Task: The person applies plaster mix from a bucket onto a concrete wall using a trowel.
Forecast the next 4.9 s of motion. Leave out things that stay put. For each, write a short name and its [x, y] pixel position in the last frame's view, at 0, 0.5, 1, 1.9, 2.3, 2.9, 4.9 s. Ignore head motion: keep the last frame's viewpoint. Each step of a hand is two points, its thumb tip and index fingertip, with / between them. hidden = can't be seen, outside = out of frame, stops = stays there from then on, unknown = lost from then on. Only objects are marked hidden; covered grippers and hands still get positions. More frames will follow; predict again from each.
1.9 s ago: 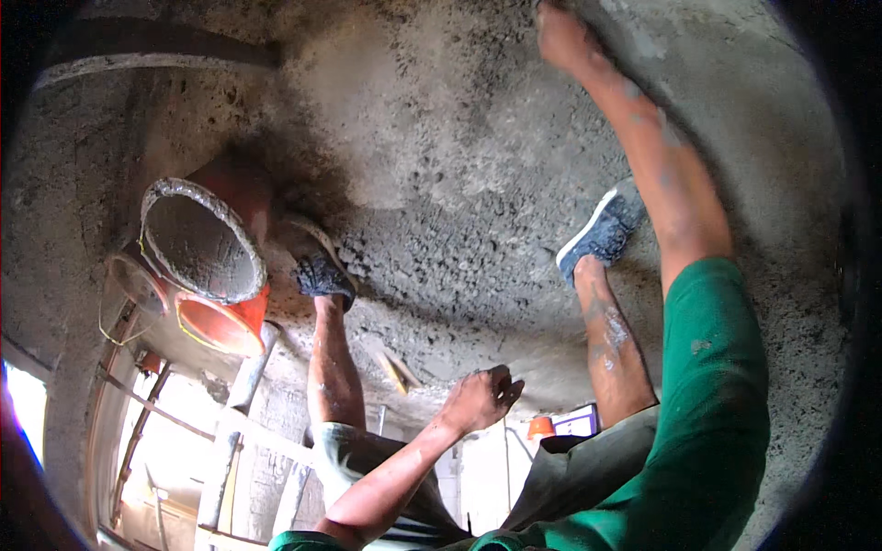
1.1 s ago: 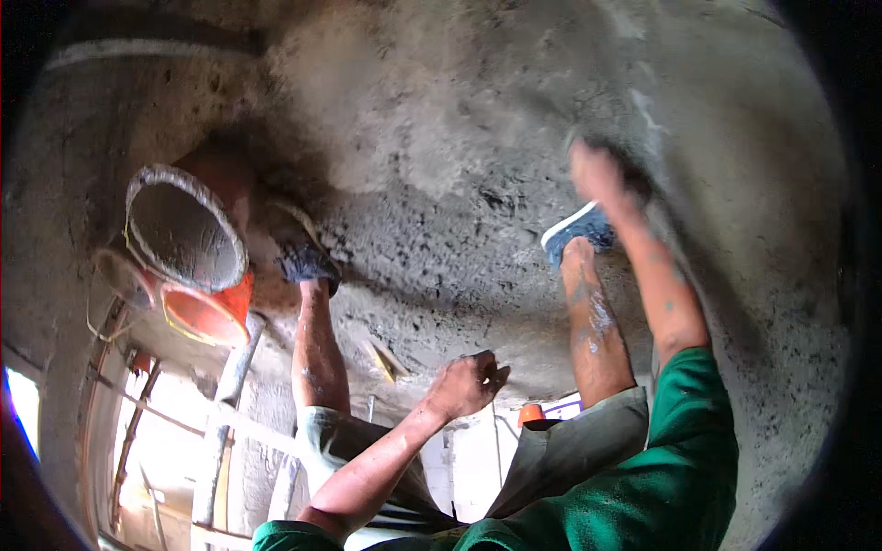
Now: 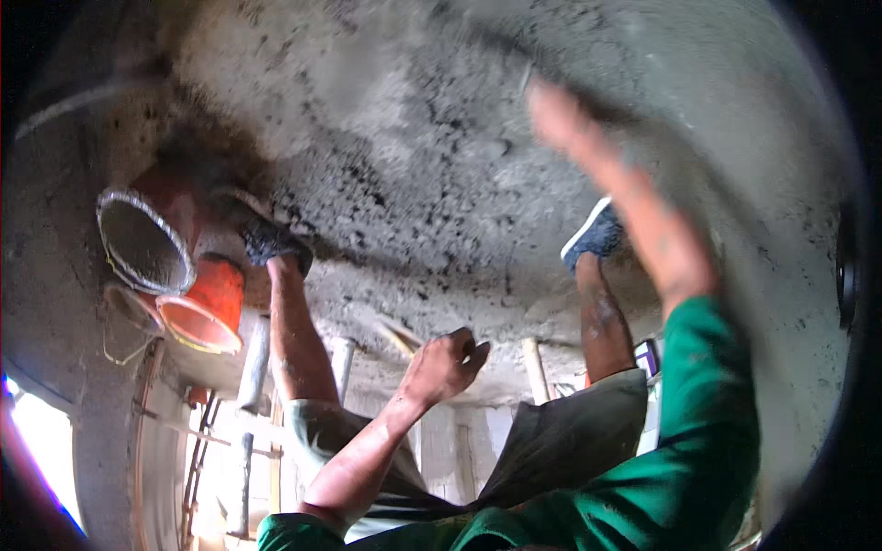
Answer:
steel trowel with wooden handle: [515, 65] [550, 148] [648, 128] [585, 180] [642, 224] [560, 196] [459, 167]
left hand: [488, 346]/[465, 352] [498, 345]/[475, 350] [484, 353]/[465, 357] [485, 343]/[467, 351] [485, 344]/[470, 350] [494, 345]/[476, 352] [510, 348]/[490, 351]
right hand: [545, 105]/[545, 102] [599, 157]/[593, 147] [636, 146]/[633, 138] [580, 216]/[582, 208] [622, 222]/[623, 226] [542, 236]/[545, 228] [498, 199]/[495, 196]

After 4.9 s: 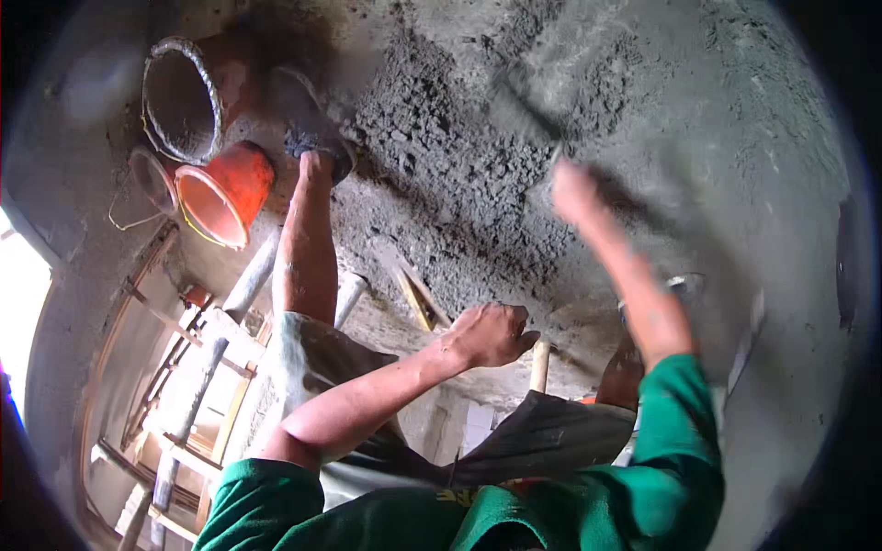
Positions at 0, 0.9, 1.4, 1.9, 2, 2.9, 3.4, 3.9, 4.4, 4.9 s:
steel trowel with wooden handle: [537, 127] [475, 230] [322, 1] [531, 102] outside [555, 174] [618, 236] [580, 208] [514, 166] [528, 119]
left hand: [536, 333]/[511, 329] [502, 342]/[490, 331] [477, 369]/[483, 360] [499, 366]/[487, 353] [505, 364]/[489, 354] [507, 352]/[487, 345] [498, 347]/[479, 343] [512, 336]/[491, 330] [515, 329]/[492, 324] [509, 329]/[504, 325]
right hand: [570, 173]/[567, 170] [518, 235]/[514, 226] [349, 2]/[348, 3] [545, 122]/[543, 118] [571, 18]/[571, 14] [579, 217]/[577, 212] [606, 268]/[610, 264] [602, 41]/[600, 43] [524, 222]/[527, 212] [524, 171]/[534, 157]

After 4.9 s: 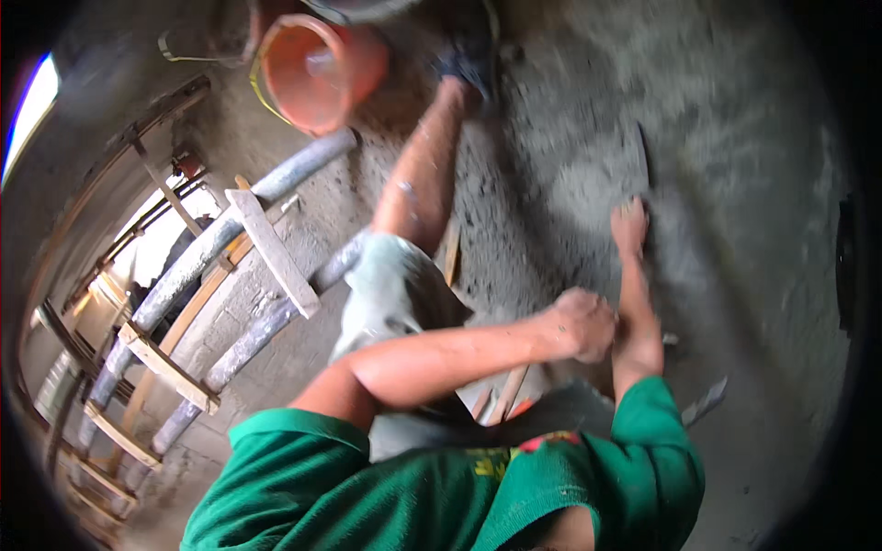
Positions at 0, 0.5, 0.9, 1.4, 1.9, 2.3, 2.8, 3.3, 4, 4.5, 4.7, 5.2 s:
steel trowel with wooden handle: [644, 168] [766, 170] [783, 85] [749, 355] [755, 400] [699, 359] [581, 439] [307, 525] [425, 516] [433, 488] [394, 475] [381, 472]
long wooden plastering float: [452, 253] [452, 253] [452, 253] [452, 253] [467, 242] [450, 336] [405, 419] [404, 442] [432, 511] [449, 539] [448, 543] [443, 529]
left hand: [599, 337]/[590, 331] outside/[583, 14] [368, 313]/[371, 305] [461, 322]/[448, 306] [473, 262]/[465, 255] [452, 325]/[458, 320] [390, 411]/[396, 409] [391, 441]/[407, 430] [426, 508]/[444, 503] [458, 540]/[468, 534] [463, 545]/[469, 541] [467, 535]/[468, 531]
right hand: [620, 205]/[631, 198] [745, 231]/[748, 218] [764, 225]/[775, 192] [722, 414]/[734, 404] [737, 429]/[741, 429] [681, 431]/[687, 431] [615, 478]/[642, 457] outside [414, 540]/[413, 530] [430, 494]/[430, 490] [409, 485]/[412, 483] [398, 489]/[404, 480]

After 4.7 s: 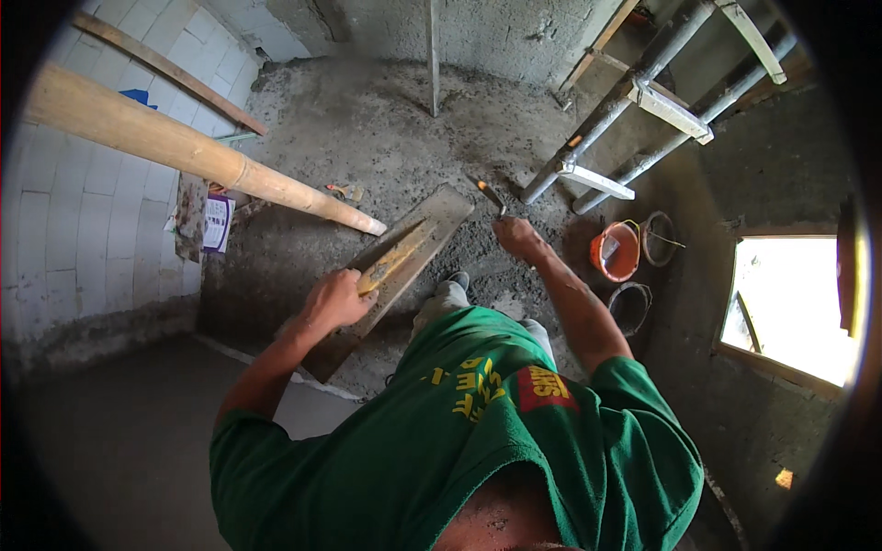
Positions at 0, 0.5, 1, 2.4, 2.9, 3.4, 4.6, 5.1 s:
steel trowel with wooden handle: [492, 197] [508, 191] [599, 307] [539, 299] [522, 297] [541, 330] [594, 360] [656, 393]
long wooden plastering float: [390, 273] [398, 251] [412, 242] [443, 175] [454, 173] hidden hidden hidden
large mortar-coated orange bucket: [628, 309] [628, 309] [628, 309] [628, 309] [628, 309] [628, 309] [619, 377] [693, 392]
left hand: [375, 292]/[357, 287] [377, 282]/[364, 274] [408, 255]/[393, 249] [443, 183]/[435, 174] [456, 189]/[443, 185] [604, 274]/[598, 266] [633, 352]/[636, 356] [706, 380]/[709, 386]
right hand: [494, 226]/[495, 231] [509, 227]/[514, 235] [576, 324]/[581, 326] [528, 299]/[525, 302] [518, 295]/[518, 297] [534, 324]/[530, 327] [597, 347]/[593, 345] [648, 363]/[652, 372]

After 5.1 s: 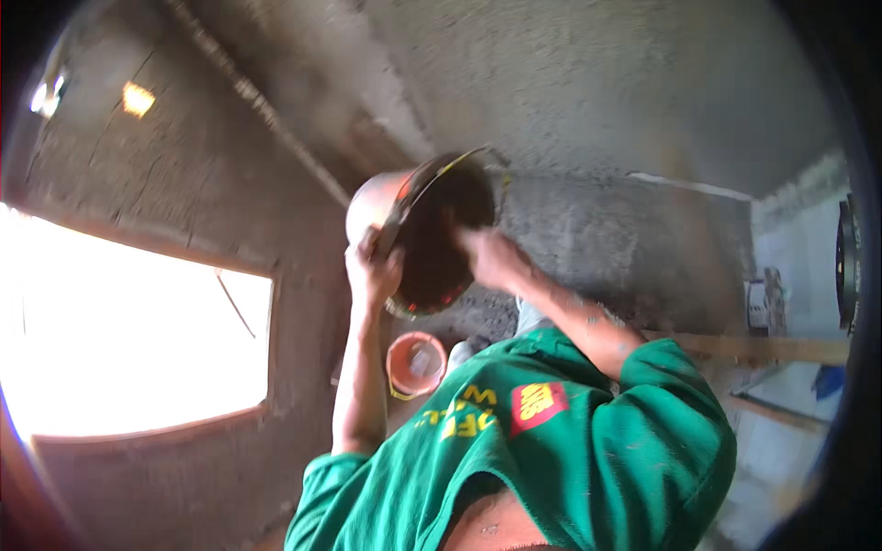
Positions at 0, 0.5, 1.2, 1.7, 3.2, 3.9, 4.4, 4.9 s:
steel trowel with wooden handle: [452, 225] [471, 200] [496, 169] [453, 155] [625, 229] [404, 181] [404, 122] [409, 109]
large mortar-coated orange bucket: [420, 231] [448, 196] [493, 126] [435, 98] [353, 129] [380, 151] [378, 94] [371, 91]
left hand: [398, 248]/[387, 240] [411, 205]/[405, 203] [453, 129]/[441, 128] [394, 104]/[383, 100] [319, 123]/[314, 111] [350, 144]/[346, 138] [363, 99]/[354, 98] [346, 87]/[336, 89]
right hand: [480, 265]/[463, 253] [484, 234]/[483, 232] [499, 196]/[501, 198] [453, 176]/[462, 174] [624, 210]/[632, 226] [394, 188]/[397, 204] [411, 142]/[411, 134] [405, 125]/[416, 133]

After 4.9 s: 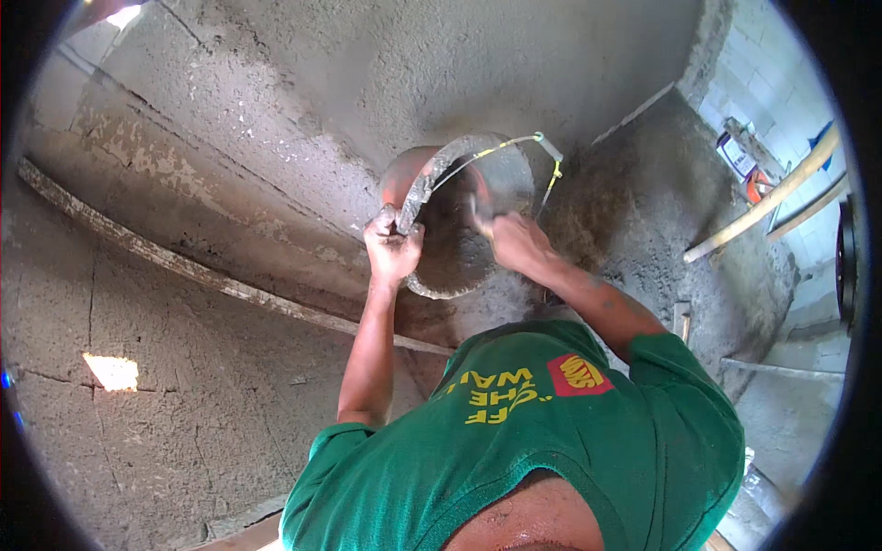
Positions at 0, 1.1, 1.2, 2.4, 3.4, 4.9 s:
steel trowel with wooden handle: [477, 211] [439, 227] [438, 221] [541, 121] [460, 206] [518, 80]
large mortar-coated orange bucket: [456, 211] [458, 191] [457, 188] [395, 253] [408, 193] [413, 292]
left hand: [417, 220]/[408, 229] [407, 213]/[395, 213] [406, 209]/[393, 211] [357, 268]/[341, 260] [381, 223]/[369, 233] [361, 307]/[362, 325]
right hand: [490, 230]/[495, 232] [461, 253]/[459, 255] [461, 251]/[457, 252] [534, 128]/[534, 124] [473, 223]/[480, 217] [513, 116]/[514, 106]

